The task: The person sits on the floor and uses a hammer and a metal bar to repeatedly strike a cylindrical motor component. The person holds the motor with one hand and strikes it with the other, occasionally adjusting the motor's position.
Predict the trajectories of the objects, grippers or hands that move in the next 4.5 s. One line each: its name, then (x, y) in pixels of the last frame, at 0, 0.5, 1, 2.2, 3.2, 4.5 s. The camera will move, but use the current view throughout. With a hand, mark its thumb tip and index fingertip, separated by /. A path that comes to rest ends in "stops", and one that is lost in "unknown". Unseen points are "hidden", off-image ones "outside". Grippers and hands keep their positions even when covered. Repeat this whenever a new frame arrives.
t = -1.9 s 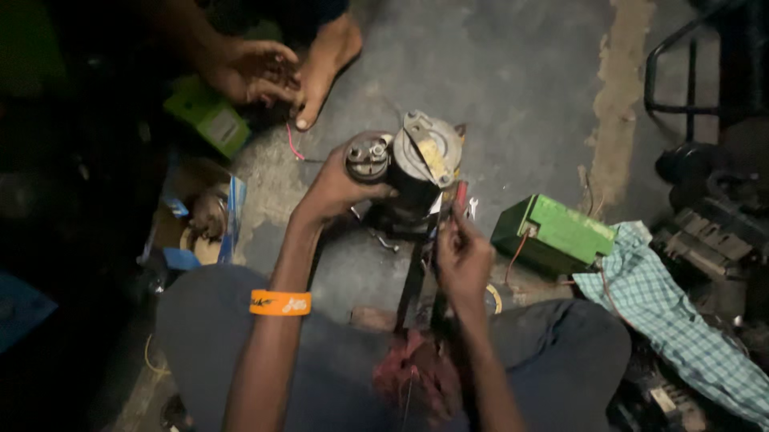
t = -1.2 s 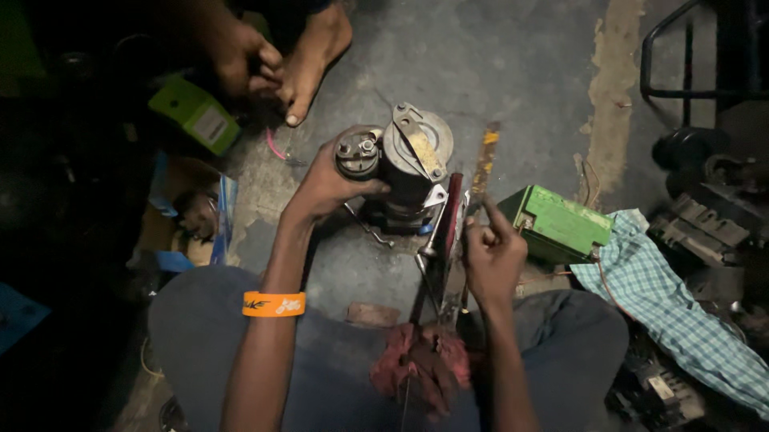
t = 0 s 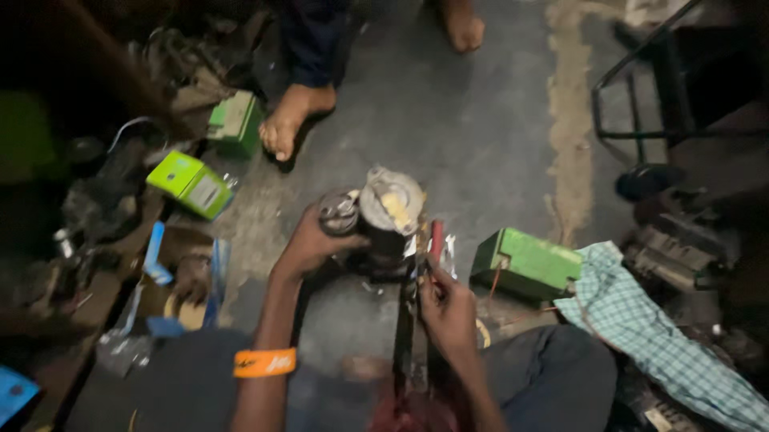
cylindrical starter motor: (380, 223) (375, 219) (375, 226) (371, 222) (362, 219) (358, 214)
flat metal bar with orange tip: (421, 288) (428, 287) (421, 294) (407, 278) (399, 270) (403, 267)
right hand: (426, 272)/(428, 249) (427, 274)/(429, 251) (422, 276)/(422, 252) (412, 271)/(417, 249) (403, 261)/(412, 236) (405, 260)/(411, 233)

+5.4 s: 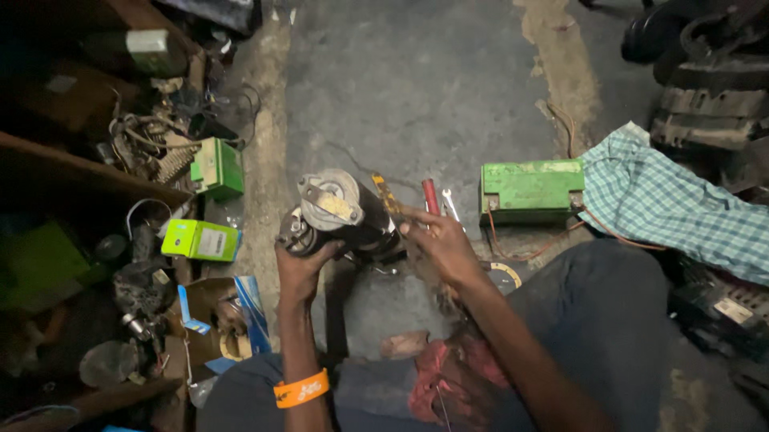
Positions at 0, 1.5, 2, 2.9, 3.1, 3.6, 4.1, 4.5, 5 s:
cylindrical starter motor: (339, 220) (339, 219) (338, 217) (339, 219) (339, 218) (341, 223) (325, 223) (316, 239) (334, 224)
flat metal bar with orange tip: (415, 244) (397, 252) (398, 253) (399, 262) (398, 262) (397, 268) (394, 263) (434, 234) (411, 256)
left hand: (339, 242)/(315, 208) (339, 244)/(316, 208) (340, 243)/(315, 208) (341, 243)/(321, 211) (343, 244)/(321, 211) (342, 244)/(322, 213) (324, 252)/(302, 211) (281, 267)/(268, 222) (316, 254)/(296, 205)
right hand: (401, 228)/(395, 209) (396, 246)/(398, 213) (394, 250)/(397, 214) (395, 253)/(401, 220) (394, 256)/(400, 222) (395, 253)/(400, 221) (394, 248)/(389, 218) (432, 224)/(427, 199) (409, 246)/(401, 239)

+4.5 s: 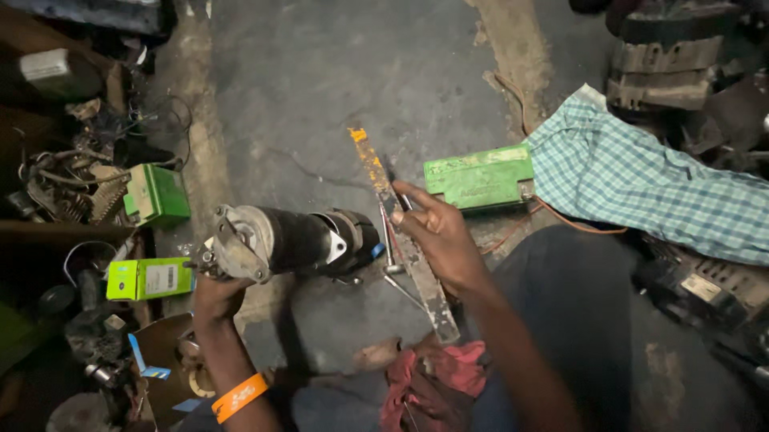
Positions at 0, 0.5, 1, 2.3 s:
cylindrical starter motor: (288, 242) (300, 228) (315, 223) (315, 208)
flat metal bar with orange tip: (401, 232) (384, 254) (392, 250) (455, 161)
left hand: (254, 278)/(235, 232) (284, 263)/(256, 214) (319, 251)/(286, 224) (275, 401)/(214, 399)
right hand: (397, 222)/(391, 193) (380, 244)/(372, 236) (385, 241)/(389, 240) (468, 163)/(447, 167)

